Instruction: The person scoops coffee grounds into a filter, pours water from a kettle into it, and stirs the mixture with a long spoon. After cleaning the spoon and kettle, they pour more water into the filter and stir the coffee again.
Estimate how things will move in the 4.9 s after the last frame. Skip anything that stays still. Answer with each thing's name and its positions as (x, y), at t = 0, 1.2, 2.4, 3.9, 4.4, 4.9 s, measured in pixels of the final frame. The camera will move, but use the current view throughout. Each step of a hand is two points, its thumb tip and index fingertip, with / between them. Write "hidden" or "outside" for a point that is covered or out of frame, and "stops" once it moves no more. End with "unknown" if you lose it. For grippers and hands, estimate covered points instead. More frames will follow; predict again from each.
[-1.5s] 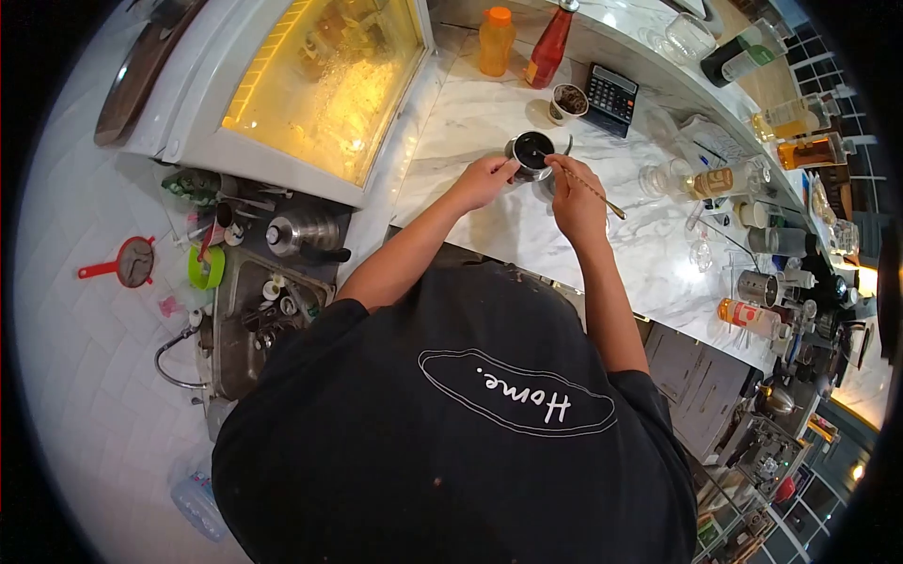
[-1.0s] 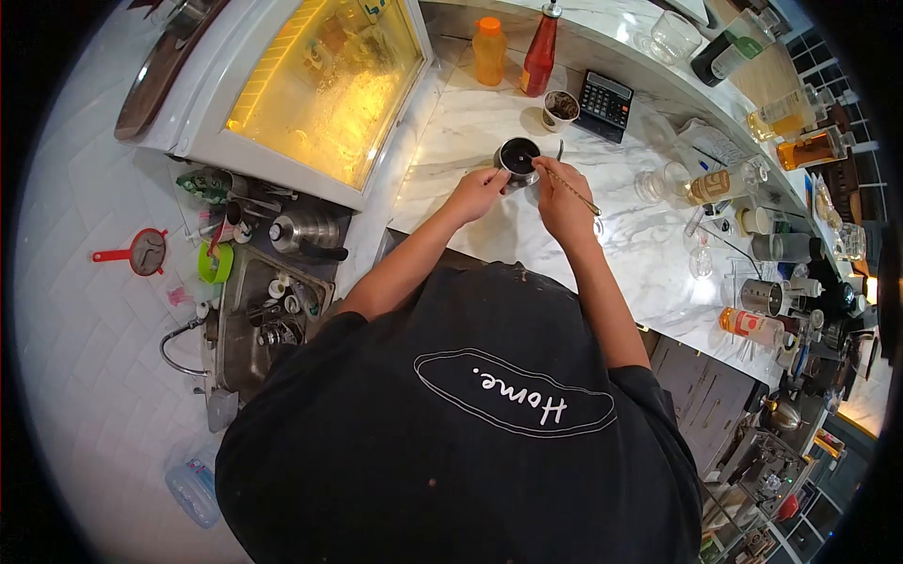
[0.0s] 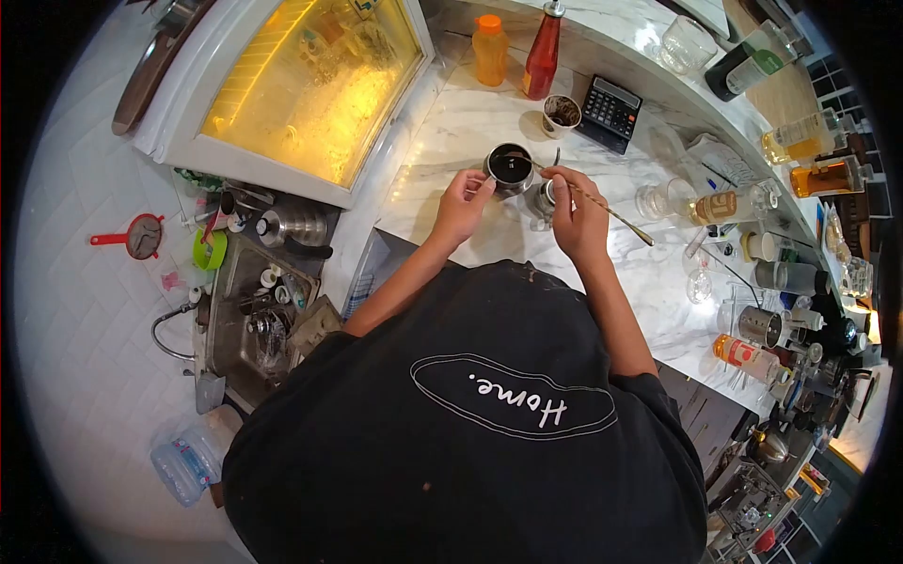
long twisted metal bar spoon: (583, 195) (672, 190) (631, 184) (575, 261) (581, 264) (588, 253)
paper cup of coffee grounds: (560, 116) (560, 109) (514, 120) (482, 172) (487, 170) (496, 175)
left hand: (491, 183)/(484, 182) (544, 134)/(539, 94) (545, 154)/(494, 94) (521, 188)/(443, 142) (521, 192)/(450, 137) (529, 203)/(470, 137)
right hand: (554, 180)/(546, 174) (669, 176)/(655, 170) (631, 171)/(613, 158) (533, 223)/(532, 217) (537, 225)/(533, 217) (546, 221)/(541, 214)

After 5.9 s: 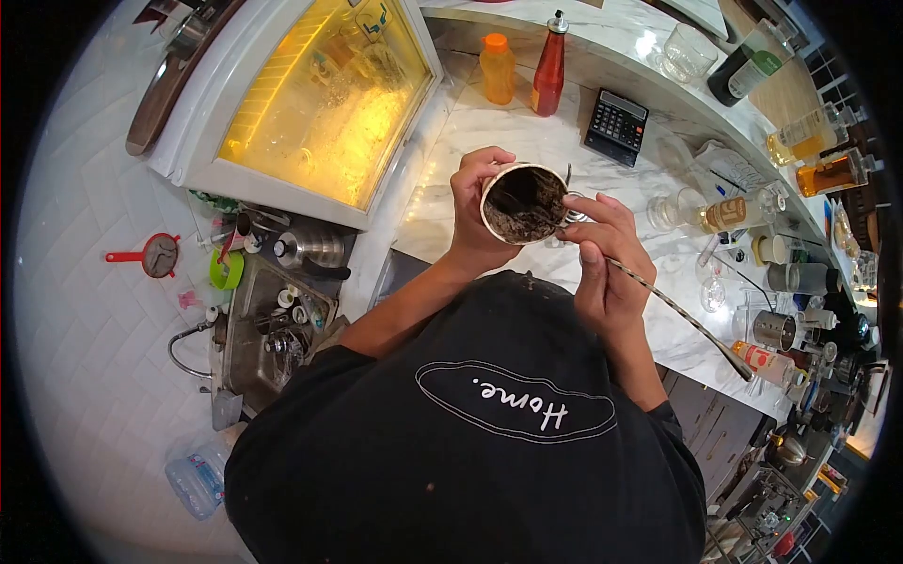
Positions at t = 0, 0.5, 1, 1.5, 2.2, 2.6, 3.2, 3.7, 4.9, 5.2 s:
long twisted metal bar spoon: (621, 266) (634, 255) (632, 223) (630, 212) (619, 203) (627, 203) (621, 202) (596, 206) stops
paper cup of coffee grounds: (523, 204) (531, 207) (531, 199) (530, 198) (522, 199) (512, 190) (462, 162) (461, 170) stops
left hand: (554, 227)/(494, 165) (561, 235)/(503, 170) (552, 221)/(503, 167) (550, 218)/(504, 168) (540, 225)/(503, 169) (528, 216)/(491, 162) (478, 182)/(444, 153) (480, 200)/(437, 165) (503, 206)/(501, 215) (504, 205)/(502, 216)
right hand: (577, 234)/(569, 234) (592, 225)/(574, 230) (598, 205)/(575, 206) (599, 195)/(576, 197) (623, 192)/(594, 191) (647, 196)/(621, 193) (621, 191)/(601, 186) (575, 194)/(560, 195) (570, 198)/(561, 197) (568, 198)/(558, 199)

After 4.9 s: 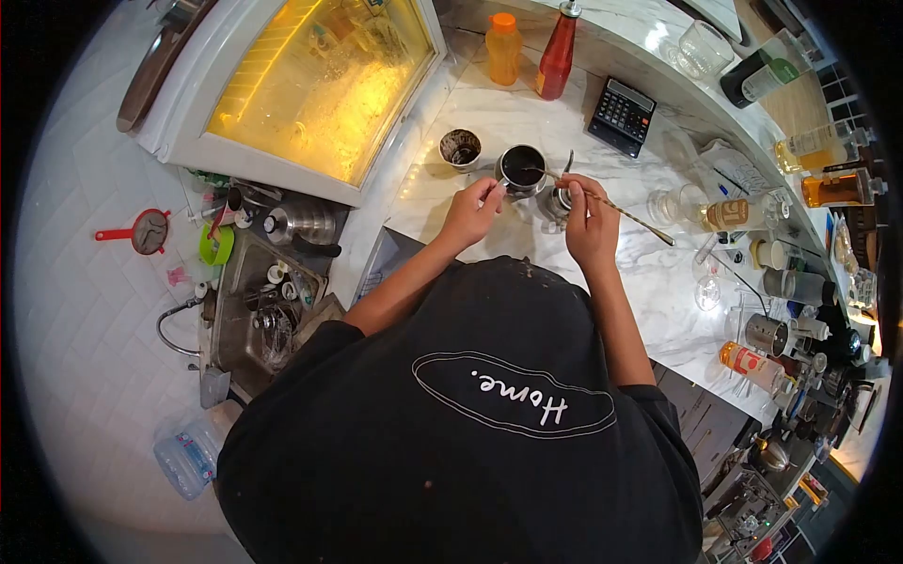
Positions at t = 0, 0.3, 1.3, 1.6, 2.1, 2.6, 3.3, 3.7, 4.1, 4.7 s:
long twisted metal bar spoon: (594, 197) (599, 197) (582, 185) (581, 186) (583, 184) (586, 185) (582, 188) (580, 198) (572, 199) (569, 183)
left hand: (501, 189)/(499, 197) (502, 188)/(500, 198) (503, 185)/(499, 202) (503, 183)/(501, 202) (504, 182)/(501, 203) (505, 182)/(500, 203) (506, 182)/(501, 202) (504, 182)/(502, 200) (507, 183)/(508, 200) (475, 185)/(462, 174)
right hand: (572, 185)/(562, 184) (570, 185)/(559, 186) (554, 173)/(552, 169) (553, 176)/(551, 173) (558, 173)/(557, 170) (558, 177)/(556, 173) (555, 180)/(553, 175) (558, 183)/(556, 181) (550, 183)/(548, 179) (584, 189)/(571, 187)

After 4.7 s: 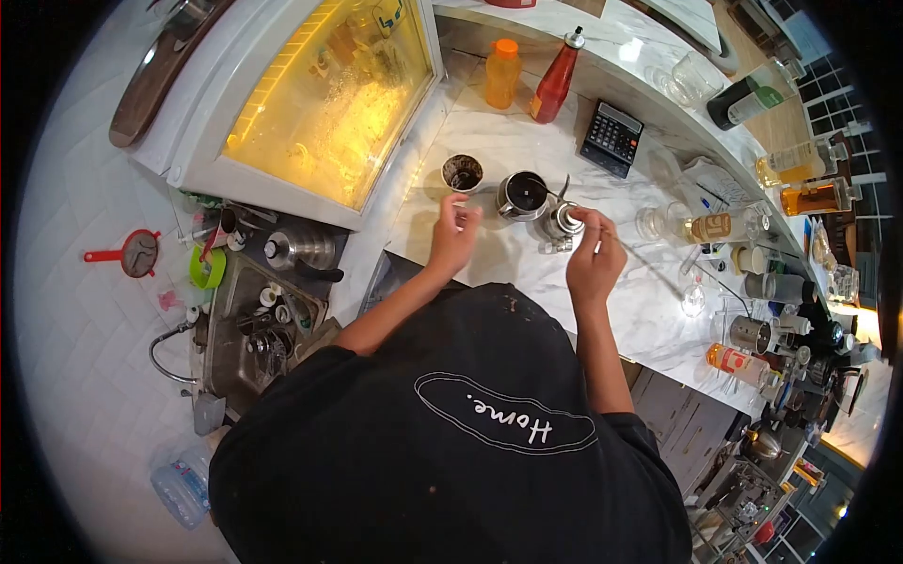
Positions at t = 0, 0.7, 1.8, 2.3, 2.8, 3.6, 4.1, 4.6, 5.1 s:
long twisted metal bar spoon: (577, 213) (601, 184) (561, 103) (590, 100) stops
paper cup of coffee grounds: (461, 175) (467, 170) (518, 132) (554, 136) stops
small steel gooseneck kettle: (563, 221) (563, 221) (563, 221) (563, 221) (563, 221) (563, 221) (569, 219) (599, 215) (577, 205)
left hand: (479, 211)/(465, 199) (477, 190)/(458, 154) (522, 151)/(518, 119) (551, 155)/(549, 120) (517, 162)/(513, 130) (472, 184)/(465, 158) (452, 217)/(446, 191) stops
right hand: (589, 218)/(576, 215) (595, 173)/(574, 176) (548, 105)/(551, 115) (577, 104)/(580, 114) (576, 104)/(584, 116) (591, 213)/(593, 220) (564, 242)/(561, 244) (601, 225)/(612, 248) (574, 207)/(606, 224)

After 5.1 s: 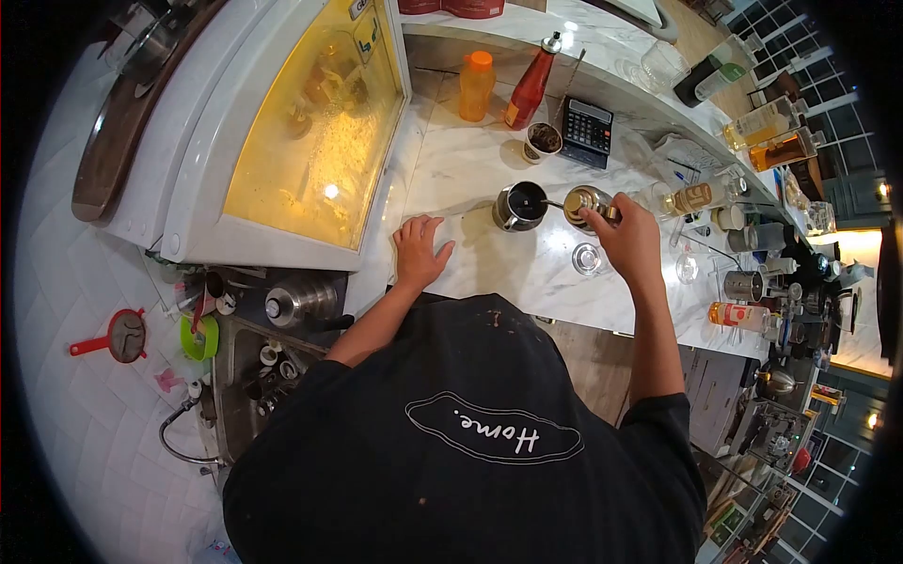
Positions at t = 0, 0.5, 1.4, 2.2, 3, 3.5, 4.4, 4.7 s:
small steel gooseneck kettle: (586, 207) (569, 195) (567, 190) (584, 234) (407, 339) (304, 379) (313, 350) (306, 357)
left hand: (451, 245)/(441, 219) (451, 245)/(442, 220) (448, 247)/(436, 225) (485, 319)/(462, 305) (400, 407)/(373, 408) (342, 461)/(322, 464) (341, 476)/(325, 482) (335, 471)/(318, 476)
right hand: (585, 210)/(616, 220) (564, 203)/(590, 198) (564, 197)/(588, 188) (606, 221)/(613, 239) (431, 335)/(446, 348) (317, 379)/(329, 388) (312, 352)/(316, 353) (293, 356)/(305, 348)

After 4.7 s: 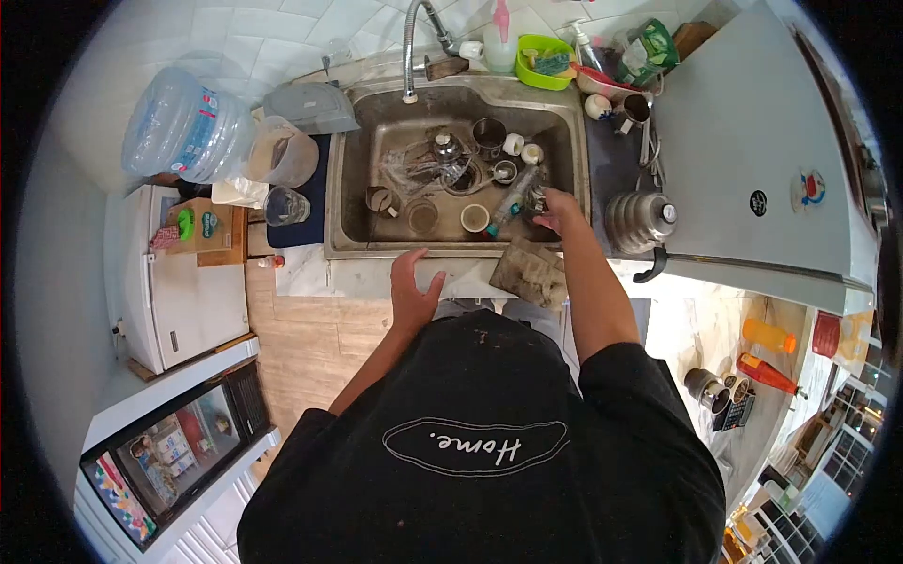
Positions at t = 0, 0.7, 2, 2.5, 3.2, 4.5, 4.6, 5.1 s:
large steel gooseneck kettle with thermometer: (639, 220) (639, 220) (672, 415) (677, 477) (687, 475) stops
left hand: (441, 276)/(424, 251) (479, 267)/(471, 240) (612, 353)/(621, 329) (654, 399)/(667, 381) (677, 393)/(691, 378) (707, 397)/(708, 390) stops
right hand: (540, 186)/(542, 195) (666, 269)/(673, 275) (675, 451)/(663, 466) (672, 505)/(660, 512) (683, 499)/(670, 506) stops

